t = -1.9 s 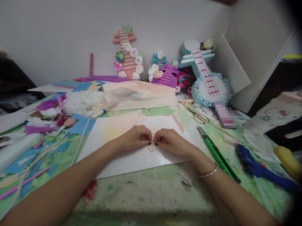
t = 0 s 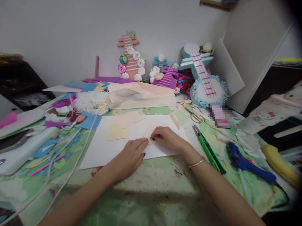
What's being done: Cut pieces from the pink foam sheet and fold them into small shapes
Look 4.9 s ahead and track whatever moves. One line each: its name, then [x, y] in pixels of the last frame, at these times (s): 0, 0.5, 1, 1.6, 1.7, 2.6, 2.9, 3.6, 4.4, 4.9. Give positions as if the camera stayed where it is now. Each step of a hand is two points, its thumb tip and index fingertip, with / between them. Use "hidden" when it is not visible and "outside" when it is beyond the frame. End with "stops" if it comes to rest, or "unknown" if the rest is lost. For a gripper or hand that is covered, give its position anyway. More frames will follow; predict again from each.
left hand: [143, 153]/[151, 143] [149, 159]/[152, 145] [150, 161]/[153, 144] [151, 164]/[153, 142] [151, 163]/[153, 142] [151, 163]/[154, 144] [151, 163]/[154, 144] [153, 162]/[154, 146] [148, 160]/[151, 149] [147, 145]/[149, 143]
right hand: [156, 138]/[151, 140] [156, 138]/[151, 139] [155, 137]/[152, 136] [155, 137]/[152, 137] [155, 137]/[152, 137] [157, 137]/[156, 135] [158, 139]/[157, 138] [160, 138]/[160, 137] [159, 159]/[151, 151] [159, 162]/[151, 153]

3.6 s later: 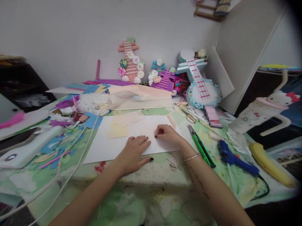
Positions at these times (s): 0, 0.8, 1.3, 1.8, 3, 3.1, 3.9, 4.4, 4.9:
small pale pink folded sheet: [151, 135] [148, 139] [150, 142] [150, 140] [148, 139] [147, 140] [148, 136] [146, 140] [147, 142]
left hand: [150, 157]/[152, 143] [146, 155]/[149, 146] [146, 143]/[147, 141] [145, 144]/[147, 139] [145, 152]/[148, 144] [143, 150]/[147, 147] [144, 146]/[147, 141] [140, 144]/[144, 147] [141, 143]/[146, 140]
right hand: [157, 136]/[157, 135] [156, 154]/[149, 148] [156, 158]/[149, 150] [157, 158]/[148, 150] [151, 147]/[145, 147] [151, 146]/[146, 148] [154, 140]/[148, 141] [158, 144]/[149, 148] [153, 143]/[148, 140]

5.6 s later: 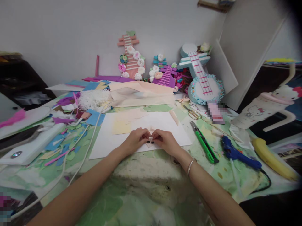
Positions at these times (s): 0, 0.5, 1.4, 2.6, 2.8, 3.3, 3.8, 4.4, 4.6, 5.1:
left hand: [145, 139]/[149, 138] [148, 144]/[150, 145] [147, 156]/[150, 145] [146, 155]/[152, 147] [145, 155]/[152, 147] [146, 156]/[152, 148] [147, 155]/[153, 148] [150, 161]/[153, 150] [149, 164]/[152, 150] [147, 165]/[151, 146]
right hand: [154, 141]/[152, 140] [155, 141]/[152, 139] [156, 140]/[153, 140] [153, 140]/[150, 139] [153, 140]/[150, 139] [154, 143]/[154, 141] [159, 139]/[158, 138] [156, 141]/[157, 140] [157, 141]/[155, 141] [154, 156]/[146, 150]

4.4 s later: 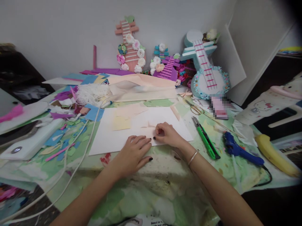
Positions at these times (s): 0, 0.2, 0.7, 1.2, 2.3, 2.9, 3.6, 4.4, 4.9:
small pale pink folded sheet: [150, 133] [149, 133] [148, 132] [150, 134] [149, 133] [149, 130] [151, 129] [150, 127] [149, 126]
left hand: [151, 157]/[153, 147] [149, 160]/[152, 146] [147, 161]/[151, 142] [136, 159]/[147, 142] [136, 154]/[144, 140] [147, 139]/[150, 138] [150, 132]/[149, 135] [142, 131]/[144, 132] [142, 128]/[142, 130]
right hand: [156, 137]/[157, 136] [157, 137]/[156, 137] [154, 152]/[146, 146] [155, 151]/[147, 147] [155, 150]/[149, 146] [153, 135]/[152, 137] [154, 133]/[151, 132] [158, 131]/[156, 130] [158, 129]/[158, 129]

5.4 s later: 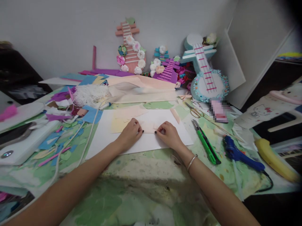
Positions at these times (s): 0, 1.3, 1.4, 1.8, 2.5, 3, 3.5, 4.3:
small pale pink folded sheet: [149, 129] [150, 128] [150, 128] [149, 128] [149, 128] [148, 128] [151, 133] [153, 134]
left hand: [142, 130]/[141, 132] [142, 137]/[146, 135] [144, 139]/[148, 134] [145, 140]/[149, 134] [145, 140]/[149, 134] [142, 140]/[140, 136] [144, 136]/[145, 127] [150, 144]/[149, 139]
right hand: [158, 132]/[158, 133] [160, 136]/[155, 137] [160, 136]/[155, 137] [157, 138]/[152, 135] [158, 138]/[154, 136] [157, 140]/[155, 137] [151, 155]/[143, 146] [164, 136]/[159, 134]

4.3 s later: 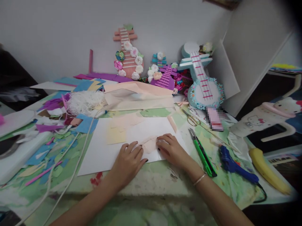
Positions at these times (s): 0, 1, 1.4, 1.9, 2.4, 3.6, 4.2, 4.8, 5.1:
left hand: [146, 157]/[145, 151] [143, 153]/[143, 153] [140, 150]/[143, 151] [139, 149]/[140, 151] [140, 148]/[140, 151] [140, 157]/[148, 151] [140, 156]/[141, 157] [140, 150]/[139, 147] [145, 147]/[144, 143]
right hand: [161, 147]/[156, 145] [158, 150]/[153, 151] [159, 149]/[155, 151] [158, 149]/[157, 150] [158, 147]/[158, 149] [156, 157]/[150, 150] [160, 157]/[158, 158] [162, 154]/[159, 156] [157, 138]/[155, 136]

